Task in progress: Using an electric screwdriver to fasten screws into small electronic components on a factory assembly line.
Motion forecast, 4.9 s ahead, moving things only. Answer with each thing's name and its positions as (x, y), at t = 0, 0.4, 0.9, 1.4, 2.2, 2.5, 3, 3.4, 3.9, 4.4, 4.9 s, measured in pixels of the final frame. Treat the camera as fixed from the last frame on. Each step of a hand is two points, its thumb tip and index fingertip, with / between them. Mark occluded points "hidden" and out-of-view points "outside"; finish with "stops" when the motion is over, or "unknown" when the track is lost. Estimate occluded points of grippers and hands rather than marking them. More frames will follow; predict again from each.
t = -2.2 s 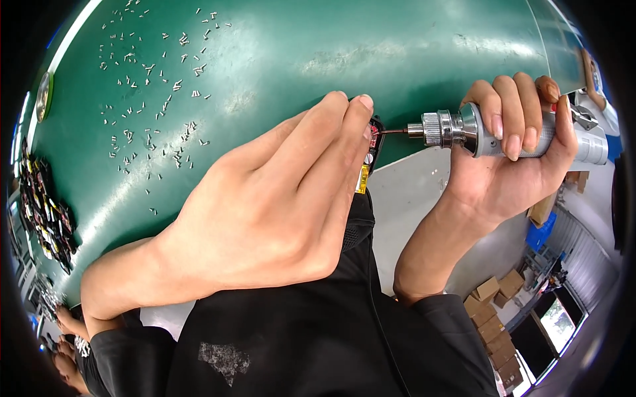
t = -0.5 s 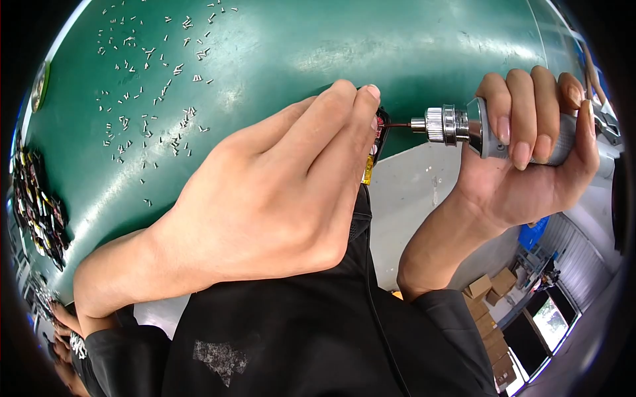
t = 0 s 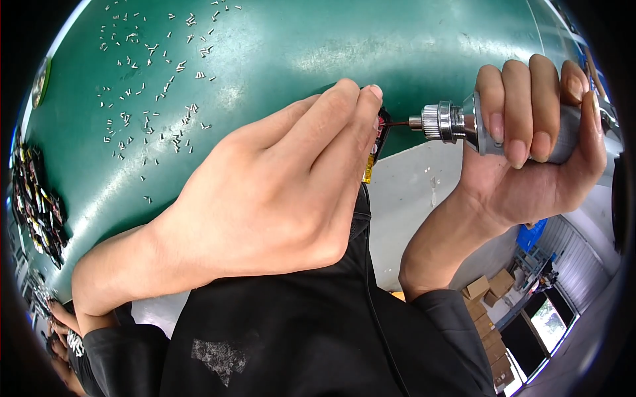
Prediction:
silver electric screwdriver: (512, 126) (551, 140) (566, 209) (443, 103) (455, 116) (460, 118) (472, 259) (459, 264) (518, 170) (484, 112) (486, 105)
small black component with red circuit board: (377, 141) (377, 135) (279, 173) hidden hidden hidden hidden hidden hidden hidden hidden
tiny silver screw: hidden hidden hidden hidden hidden (117, 154) (239, 259) (270, 232) (279, 198) (292, 166) (300, 167)
left hand: (320, 151)/(355, 115) (324, 149)/(365, 112) (245, 213)/(251, 173) unknown
right hand: (595, 125)/(576, 94) (586, 111)/(560, 105) (598, 233)/(596, 175) (484, 64)/(472, 60) (487, 80)/(476, 76) (492, 81)/(484, 77) (594, 238)/(599, 224) (580, 252)/(585, 234) (570, 139)/(568, 125) (489, 86)/(478, 82) (483, 80)/(472, 75)

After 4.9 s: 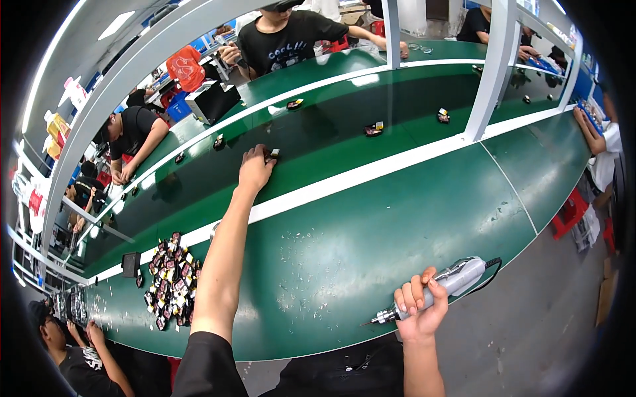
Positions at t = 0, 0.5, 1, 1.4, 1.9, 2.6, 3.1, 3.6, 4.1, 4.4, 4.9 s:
silver electric screwdriver: (437, 290) (433, 307) (415, 332) (417, 331) (444, 323) (433, 299) (427, 294) (427, 295) (414, 304) stops
small black component with red circuit board: (270, 155) (376, 287) (383, 307) (390, 311) (390, 318) (392, 318) (388, 317) (173, 284) hidden hidden hidden
tiny silver screw: (361, 326) (361, 344) (344, 365) (358, 356) (377, 343) hidden hidden hidden hidden hidden hidden
left hand: (272, 162)/(264, 151) (364, 296)/(379, 275) (376, 307)/(382, 298) (373, 322)/(385, 306) (369, 330)/(381, 311) (367, 329)/(381, 312) (369, 331)/(382, 313) (179, 291)/(173, 276) (297, 327)/(297, 318) (330, 343)/(340, 333) (309, 323)/(307, 323)
right hand: (434, 280)/(428, 280) (434, 297)/(427, 298) (409, 327)/(403, 330) (402, 326)/(397, 325) (458, 315)/(448, 314) (456, 277)/(440, 283) (420, 288)/(416, 290) (434, 284)/(433, 283) (431, 282)/(423, 284) (432, 285)/(423, 287) (434, 285)/(425, 287)

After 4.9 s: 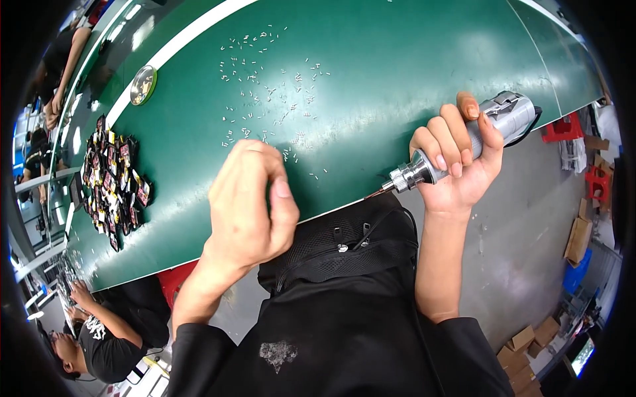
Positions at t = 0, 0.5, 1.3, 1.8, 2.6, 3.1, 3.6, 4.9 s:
silver electric screwdriver: (464, 145) (461, 145) (461, 149) (472, 191) (467, 188) (470, 147) (474, 141) (470, 185)
small black component with red circuit board: hidden hidden hidden hidden hidden outside outside (438, 118)
tiny silver screw: hidden (262, 152) (282, 158) (332, 222) (354, 212) (357, 184) (364, 193) (372, 245)
left hand: (281, 175)/(278, 176) (257, 162)/(255, 154) (271, 170)/(275, 155) (323, 215)/(340, 219) (345, 209)/(345, 211) (245, 140)/(256, 128) outside (386, 128)/(401, 110)
right hand: (488, 117)/(480, 115) (488, 118)/(479, 120) (492, 118)/(483, 118) (549, 155)/(533, 141) (534, 160)/(516, 146) (497, 126)/(488, 125) (481, 125)/(473, 126) (473, 173)/(464, 176)

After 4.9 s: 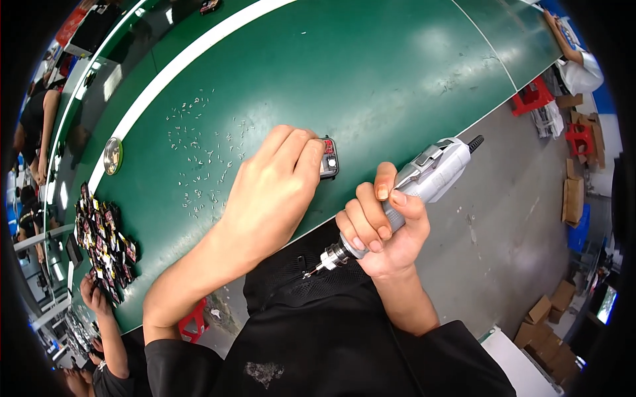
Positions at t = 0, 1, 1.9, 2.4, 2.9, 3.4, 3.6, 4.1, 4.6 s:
silver electric screwdriver: (397, 202) (390, 200) (419, 149) (391, 155) (425, 149) (372, 157) (375, 156) (381, 157) (381, 159)
small black component with red circuit board: (327, 159) (334, 175) (312, 173) (315, 179) (289, 216) hidden hidden hidden hidden
left hand: (312, 165)/(319, 146) (322, 210)/(336, 180) (315, 211)/(327, 181) (320, 213)/(333, 182) (312, 224)/(316, 196) (87, 258)/(78, 249) (117, 211)/(104, 195) (169, 126)/(168, 118) (161, 122)/(159, 120)
right hand: (399, 190)/(388, 196) (374, 198)/(363, 199) (469, 111)/(435, 106) (425, 115)/(402, 140) (431, 155)/(423, 139) (383, 125)/(376, 133) (387, 127)/(377, 132) (394, 132)/(384, 138) (389, 133)/(378, 138)

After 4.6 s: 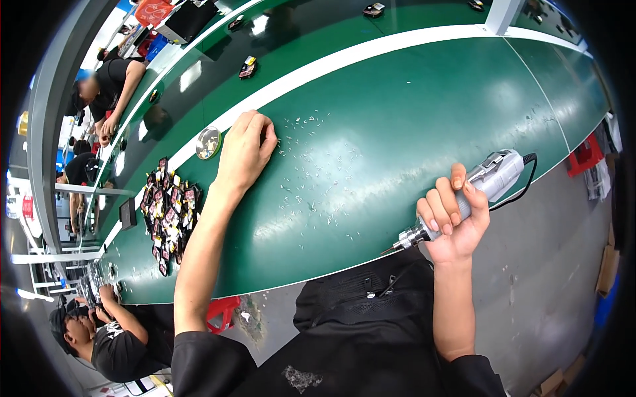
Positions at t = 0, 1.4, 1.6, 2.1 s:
silver electric screwdriver: (461, 202) (454, 235) (451, 240) (456, 249)
tiny silver screw: hidden (341, 255) (351, 259) (360, 264)
left hand: (269, 128)/(268, 125) (331, 248)/(334, 248) (343, 253)/(353, 256) (353, 259)/(363, 260)
right hand: (470, 183)/(462, 186) (495, 198)/(481, 196) (502, 210)/(487, 203) (511, 219)/(496, 211)

